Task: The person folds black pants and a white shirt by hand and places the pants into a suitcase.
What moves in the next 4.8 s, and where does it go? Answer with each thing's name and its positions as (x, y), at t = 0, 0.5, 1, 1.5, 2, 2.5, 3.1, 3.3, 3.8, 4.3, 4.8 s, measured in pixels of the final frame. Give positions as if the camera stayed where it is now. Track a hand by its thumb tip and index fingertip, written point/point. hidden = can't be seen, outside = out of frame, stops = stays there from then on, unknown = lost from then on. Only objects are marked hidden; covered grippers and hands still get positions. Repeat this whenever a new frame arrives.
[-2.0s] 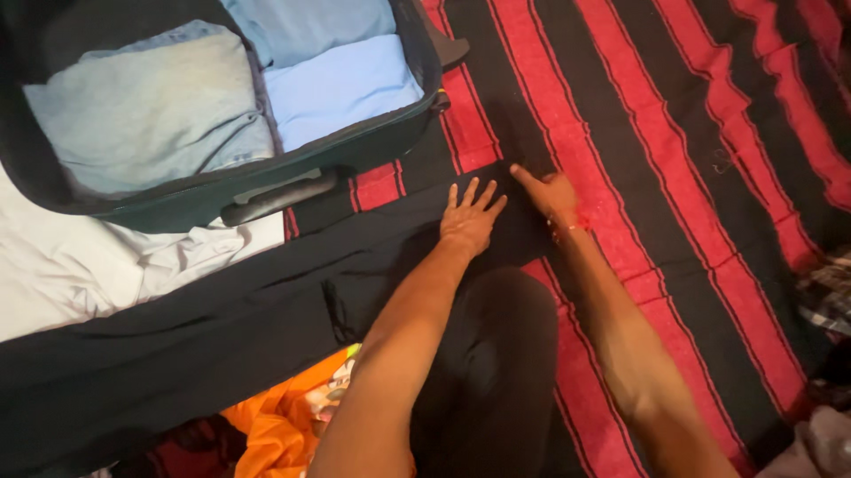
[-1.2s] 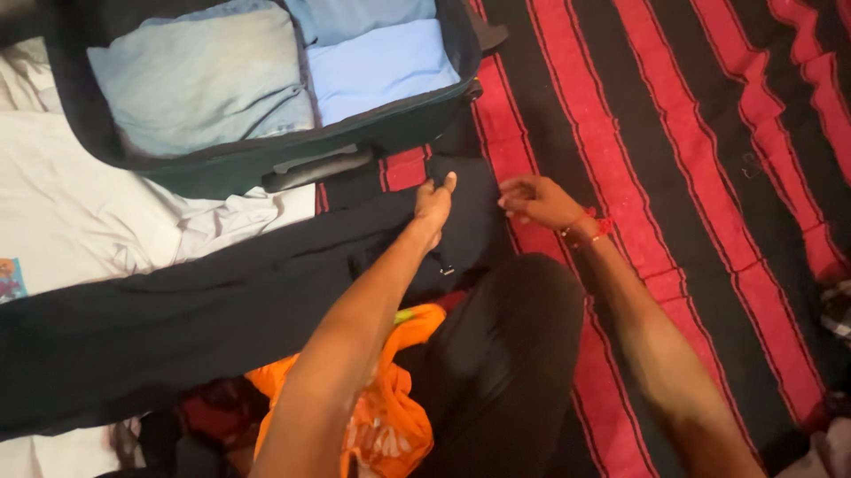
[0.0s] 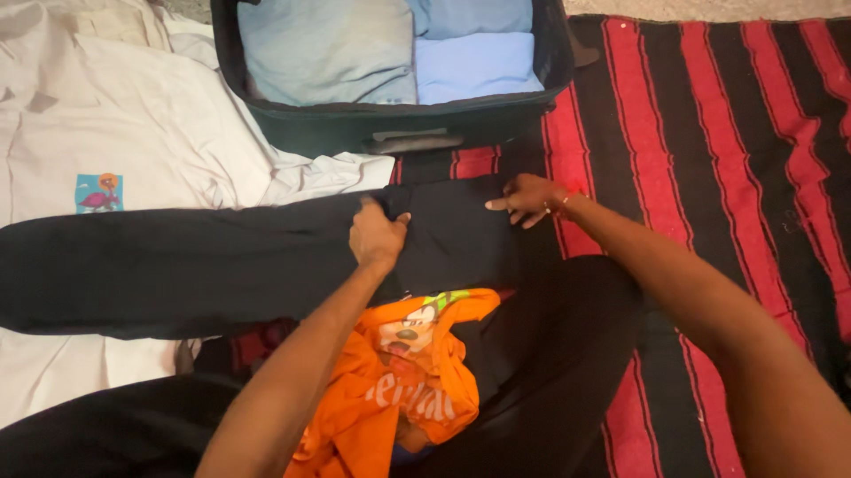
black pants: (259, 266) (275, 266) (261, 249) (216, 254) (213, 252) (311, 228) (302, 230) (283, 224) (316, 232) (281, 240) (331, 232)
left hand: (407, 216)/(376, 209) (297, 219)/(289, 205) (438, 249)/(425, 219) (348, 191)/(351, 187) (294, 222)/(266, 216) (398, 216)/(375, 203) (379, 173)/(379, 177) (347, 209)/(354, 205) (305, 185)/(296, 196) (210, 192)/(173, 221) (244, 191)/(220, 161)
right hand: (489, 204)/(505, 203) (494, 200)/(512, 197) (485, 195)/(513, 167) (371, 192)/(367, 179) (374, 218)/(402, 207) (473, 197)/(494, 183) (382, 208)/(393, 188) (359, 228)/(354, 214) (390, 198)/(409, 164) (263, 218)/(317, 160) (418, 201)/(440, 155)

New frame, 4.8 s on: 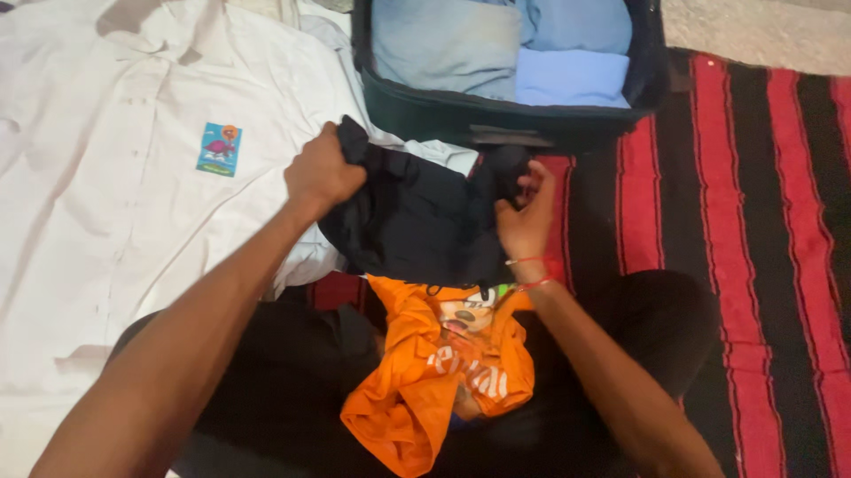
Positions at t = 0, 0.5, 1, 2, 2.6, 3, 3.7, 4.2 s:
black pants: (419, 219) (461, 218) (443, 228) (430, 229) (433, 222) (432, 233) (491, 197) (517, 102)
left hand: (353, 171)/(336, 142) (484, 223)/(461, 189) (428, 171)/(441, 191) (435, 250)/(417, 202) (426, 237)/(404, 203) (406, 209)/(379, 215) (427, 174)/(441, 165) (448, 91)/(461, 88)
right hand: (500, 204)/(529, 164) (526, 205)/(543, 165) (459, 213)/(469, 173) (418, 227)/(407, 189) (456, 203)/(470, 174) (462, 231)/(469, 223) (630, 204)/(572, 200) (583, 126)/(563, 106)

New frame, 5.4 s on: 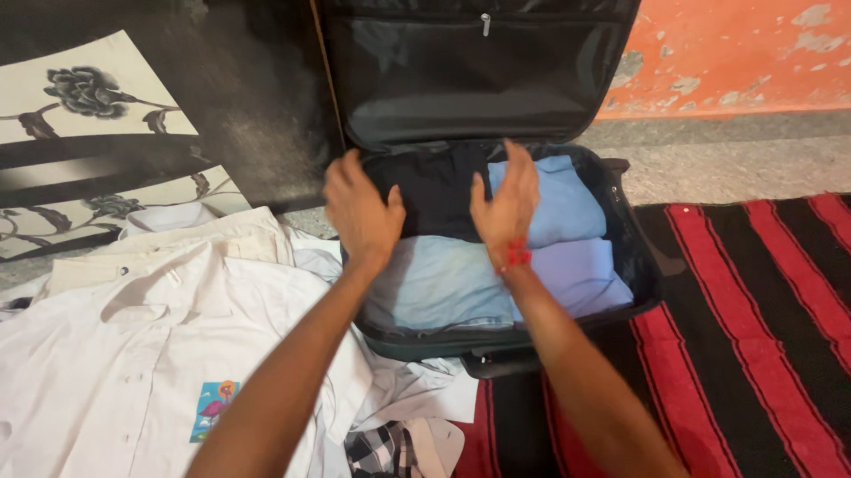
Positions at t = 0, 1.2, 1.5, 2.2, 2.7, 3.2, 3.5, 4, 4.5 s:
black pants: (432, 193) (425, 195) (418, 198) (420, 177) (418, 187) stops
left hand: (396, 191)/(352, 152) (422, 224)/(403, 188) (418, 218)/(400, 186) (410, 211)/(402, 189) (430, 260)/(410, 220) (431, 264)/(411, 224) (429, 262)/(409, 222) (424, 255)/(402, 218) (434, 321)/(401, 274)
right hand: (472, 177)/(503, 144) (477, 161)/(475, 157) (458, 209)/(470, 198) (448, 217)/(451, 188) (450, 215)/(456, 205) (490, 179)/(503, 164) (514, 181)/(526, 162) (436, 236)/(444, 202) (455, 290)/(465, 266)

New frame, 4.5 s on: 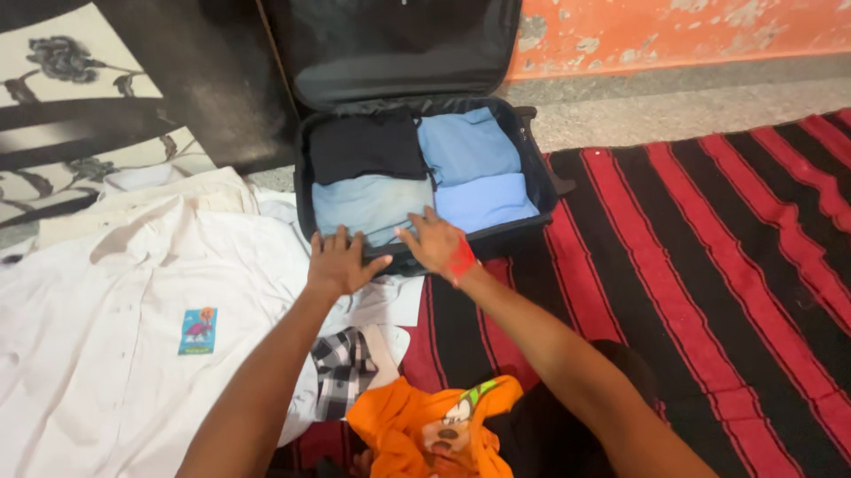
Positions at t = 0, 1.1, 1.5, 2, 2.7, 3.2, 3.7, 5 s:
white button-up shirt: (133, 352) (115, 385) (125, 368) (227, 370) (234, 363) (309, 369) (333, 364) (315, 356)
left hand: (386, 262)/(359, 227) (270, 314)/(257, 310) (307, 307)/(304, 300) (370, 323)/(366, 312) (310, 316)/(306, 309) (451, 379)/(430, 345) (330, 328)/(328, 306) (367, 290)/(373, 288)
right hand: (400, 233)/(410, 217) (420, 315)/(415, 264) (410, 312)/(408, 270) (398, 334)/(390, 331) (411, 297)/(398, 290) (435, 276)/(436, 264) (397, 316)/(406, 287) (410, 293)/(407, 285)

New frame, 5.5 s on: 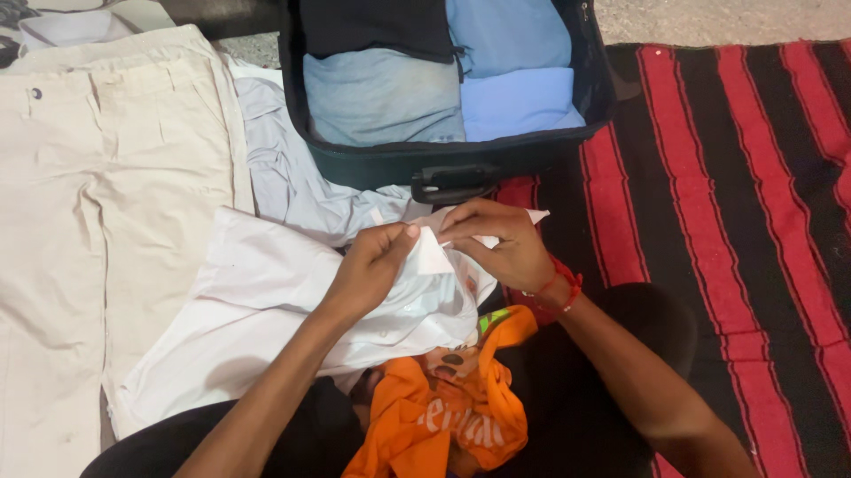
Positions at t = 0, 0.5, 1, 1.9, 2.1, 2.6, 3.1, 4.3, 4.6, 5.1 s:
left hand: (415, 228)/(417, 260) (445, 270)/(439, 245) (433, 245)/(437, 240) (440, 246)/(441, 240) (431, 245)/(433, 241) (435, 247)/(433, 248) (427, 242)/(424, 249) (442, 260)/(443, 261) (441, 254)/(439, 257) (391, 211)/(379, 219)
right hand: (452, 248)/(443, 237) (450, 252)/(449, 238) (458, 248)/(452, 240) (447, 243)/(444, 227) (444, 248)/(441, 227) (440, 255)/(440, 239) (430, 269)/(428, 247) (463, 251)/(458, 258) (448, 241)/(449, 241) (412, 269)/(425, 240)

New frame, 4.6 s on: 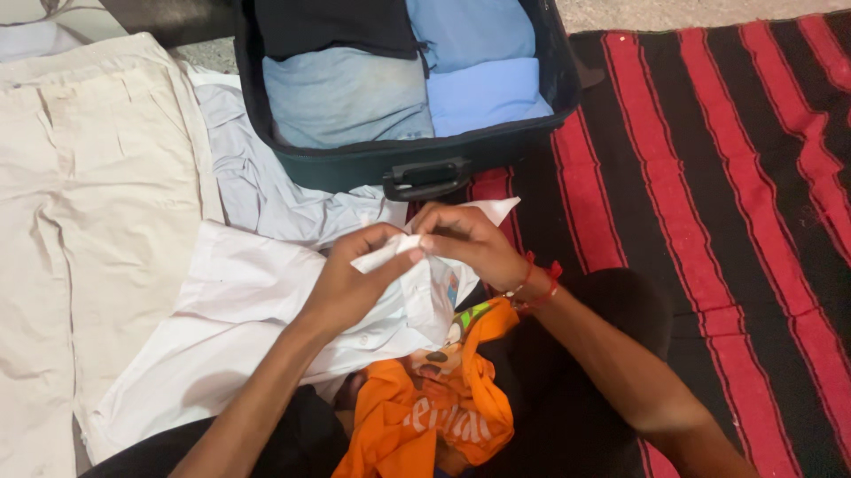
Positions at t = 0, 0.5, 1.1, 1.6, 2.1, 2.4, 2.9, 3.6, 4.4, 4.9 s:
left hand: (417, 255)/(415, 258) (364, 214)/(352, 222) (370, 230)/(357, 216) (369, 228)/(347, 209) (400, 255)/(370, 213) (398, 250)/(363, 216) (402, 249)/(361, 201) (401, 257)/(404, 192) (394, 260)/(398, 233) (386, 259)/(393, 244)
right hand: (423, 241)/(424, 241) (388, 272)/(400, 241) (418, 237)/(410, 232) (412, 245)/(415, 232) (412, 244)/(406, 240) (415, 242)/(404, 236) (407, 260)/(404, 239) (411, 259)/(415, 241) (412, 249)/(413, 241) (410, 257)/(410, 246)

